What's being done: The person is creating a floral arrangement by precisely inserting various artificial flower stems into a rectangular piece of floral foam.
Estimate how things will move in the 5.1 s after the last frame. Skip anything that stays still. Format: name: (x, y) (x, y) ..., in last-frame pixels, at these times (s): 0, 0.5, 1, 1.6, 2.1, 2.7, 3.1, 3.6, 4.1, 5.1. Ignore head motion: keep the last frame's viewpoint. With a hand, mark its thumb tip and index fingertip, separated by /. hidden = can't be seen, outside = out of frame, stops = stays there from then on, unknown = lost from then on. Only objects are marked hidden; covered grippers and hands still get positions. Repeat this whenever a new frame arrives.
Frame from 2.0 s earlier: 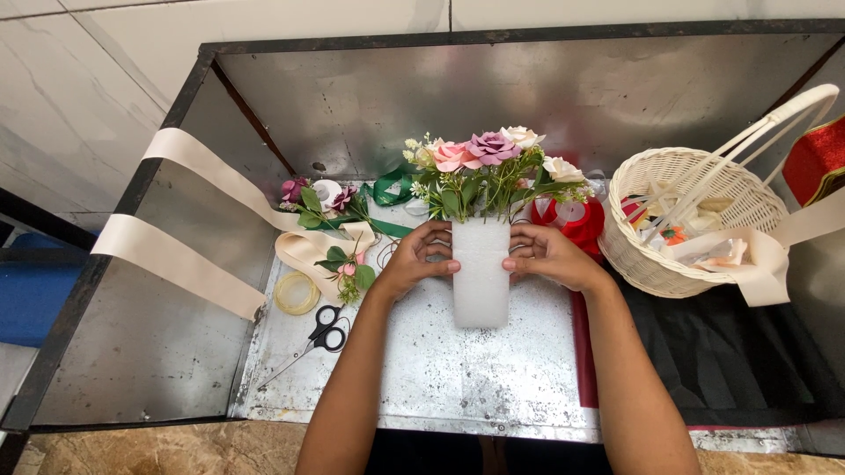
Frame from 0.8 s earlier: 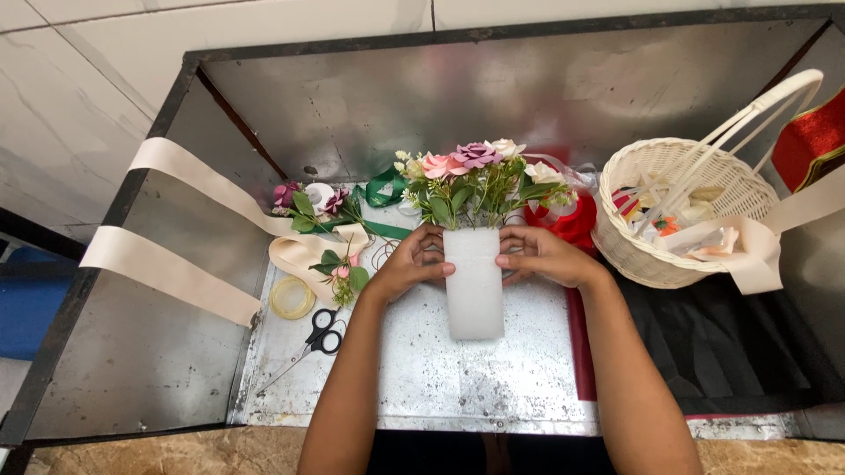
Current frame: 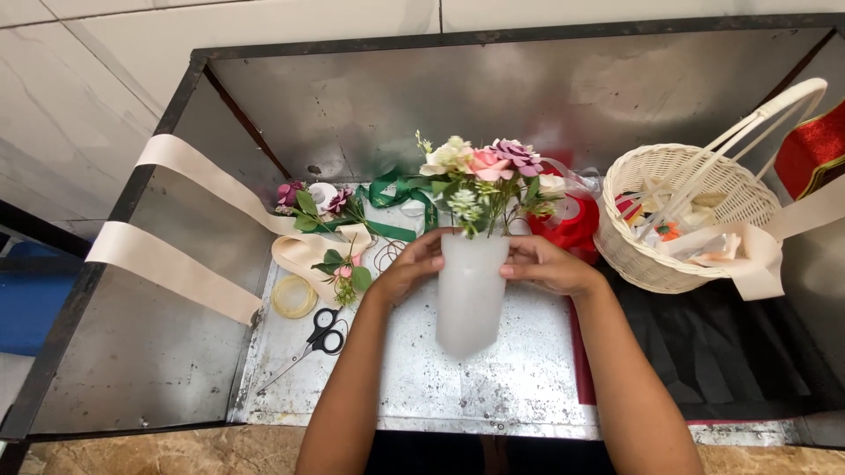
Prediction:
white foam block with artificial flowers: (473, 274) (464, 271) (471, 259) (481, 263) (478, 289) (480, 295) (474, 298) (478, 287) (486, 283) (488, 295)
pink rose stem with green leaves: hidden hidden hidden hidden hidden hidden (521, 138) (596, 119) (551, 138) (482, 179)
left hand: (446, 260)/(458, 229) (449, 271)/(451, 222) (474, 268)/(447, 221) (456, 270)/(450, 231) (451, 296)/(455, 265) (451, 301)/(451, 260) (436, 311)/(444, 257) (453, 287)/(456, 255) (466, 273)/(464, 254) (469, 263)/(476, 257)
right hand: (499, 272)/(483, 250) (494, 260)/(489, 243) (477, 296)/(479, 228) (500, 272)/(486, 230) (521, 246)/(495, 249) (504, 242)/(501, 231) (539, 208)/(532, 199) (563, 193)/(563, 188) (518, 220)/(521, 212) (478, 246)/(478, 243)

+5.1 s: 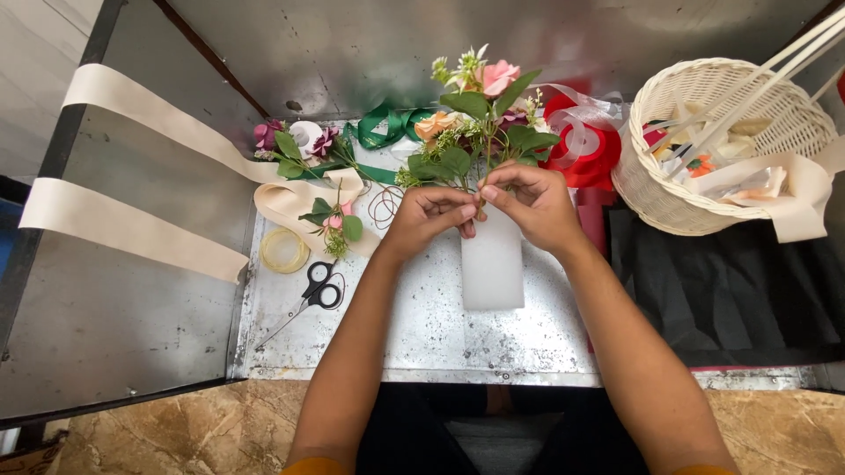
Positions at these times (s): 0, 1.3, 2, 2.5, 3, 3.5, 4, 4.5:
pink rose stem with green leaves: (488, 108) (511, 137) (489, 145) (482, 145) (484, 145) (474, 148) (480, 149) (482, 147)
left hand: (473, 211)/(481, 202) (480, 233)/(481, 221) (481, 246)/(482, 232) (482, 248)/(485, 235) (482, 250)/(484, 238) stops
right hand: (483, 191)/(483, 187) (479, 202)/(479, 186) (475, 214)/(474, 199) (476, 214)/(472, 201) (477, 216)/(473, 204) (477, 219)/(475, 203) (479, 216)/(474, 199) (481, 212)/(477, 196)

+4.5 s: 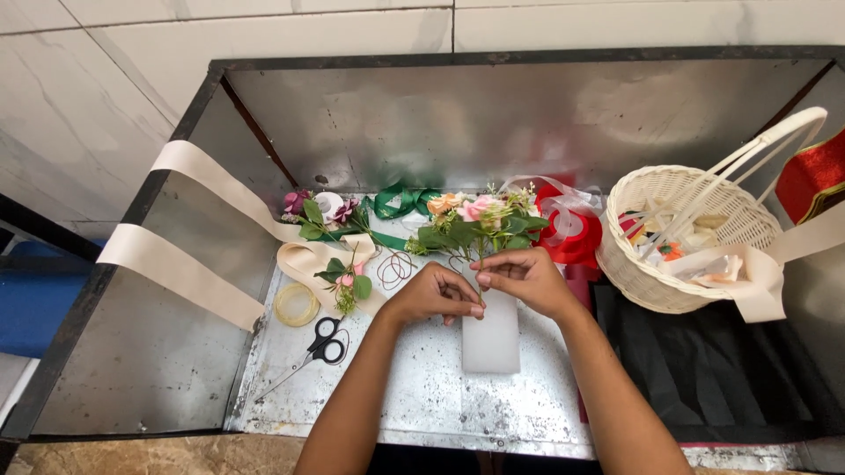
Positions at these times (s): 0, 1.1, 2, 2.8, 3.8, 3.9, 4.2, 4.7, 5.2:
pink rose stem with green leaves: (483, 226) (486, 226) (490, 226) (489, 222) (496, 205) (498, 204) (502, 203) (498, 199) (511, 213)
left hand: (480, 317)/(483, 304) (482, 316)/(485, 306) (481, 314)/(485, 305) (481, 312)/(483, 300) (480, 294)/(484, 282) (480, 296)/(484, 283) (471, 274)/(485, 279) (466, 271)/(488, 276) (484, 306)/(488, 291)
right hand: (481, 279)/(477, 265) (478, 278)/(475, 265) (478, 278)/(475, 264) (478, 281)/(475, 262) (482, 285)/(482, 240) (482, 282)/(482, 239) (485, 276)/(485, 237) (487, 267)/(488, 233) (489, 259)/(490, 241)

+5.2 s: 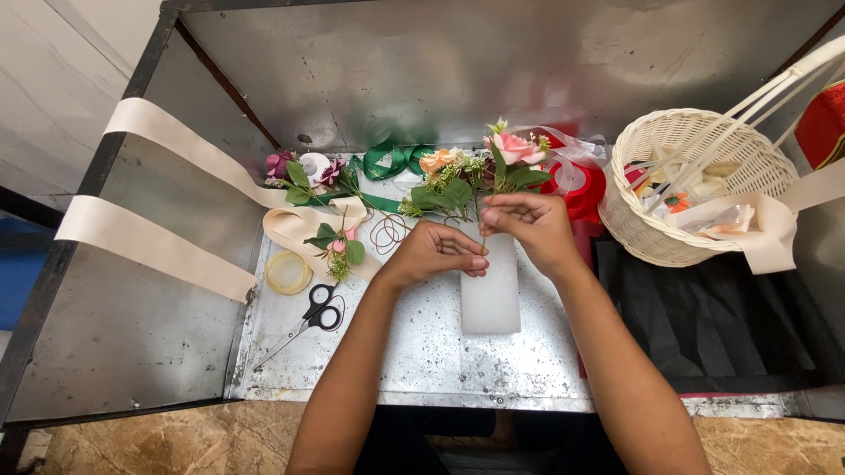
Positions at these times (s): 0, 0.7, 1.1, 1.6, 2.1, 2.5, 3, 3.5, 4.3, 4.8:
pink rose stem with green leaves: (510, 168) (511, 172) (501, 177) (490, 180) (484, 182) (481, 189) (499, 185) stops
left hand: (481, 269)/(485, 252) (483, 277)/(488, 261) (483, 267)/(491, 250) (486, 268)/(491, 255) (481, 262)/(489, 250) (481, 266)/(485, 252) (480, 254)/(487, 247) stops
right hand: (486, 218)/(487, 198) (490, 211)/(488, 202) (485, 216)/(485, 210) (486, 226)/(485, 210) (482, 224)/(482, 210) (479, 228)/(482, 215) (482, 219)/(481, 210) (487, 208)/(488, 194) (521, 200)/(507, 194) (497, 209)/(501, 189)

